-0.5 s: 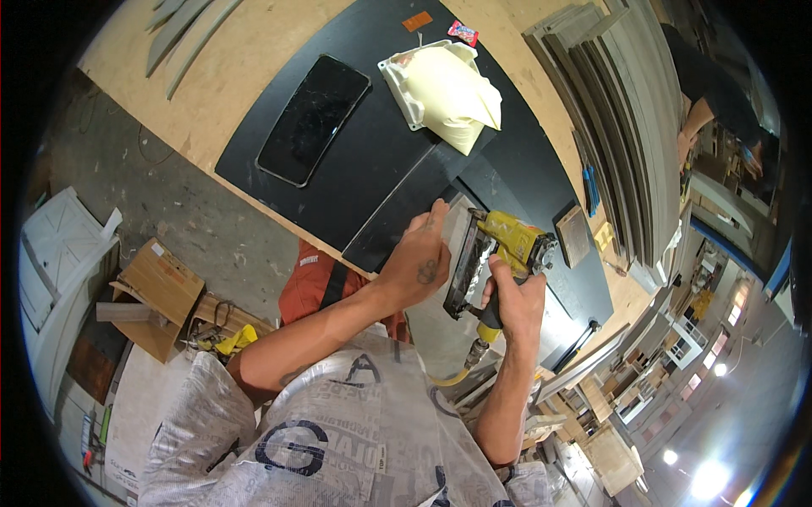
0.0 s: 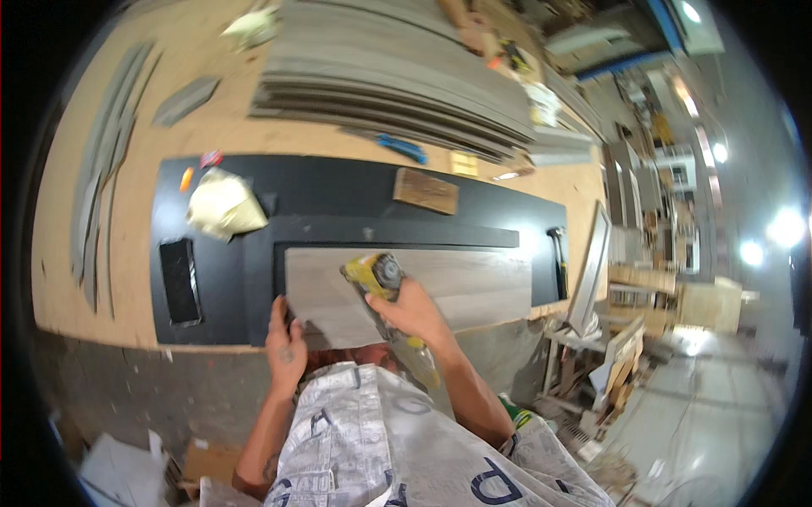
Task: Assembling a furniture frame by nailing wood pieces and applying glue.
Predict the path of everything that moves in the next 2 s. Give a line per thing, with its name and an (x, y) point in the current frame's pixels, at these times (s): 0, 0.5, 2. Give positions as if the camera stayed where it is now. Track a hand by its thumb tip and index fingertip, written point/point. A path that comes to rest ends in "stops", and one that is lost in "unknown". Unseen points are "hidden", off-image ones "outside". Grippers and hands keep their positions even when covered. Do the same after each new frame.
yellow pneumatic nail gun: (377, 280) (540, 256) hidden
long gray wood-grain panel: (425, 286) (424, 295) (753, 404)
left hand: (294, 323)/(282, 298) (276, 339)/(264, 335) unknown
right hand: (378, 293)/(388, 287) (518, 276)/(535, 265) (538, 243)/(538, 243)

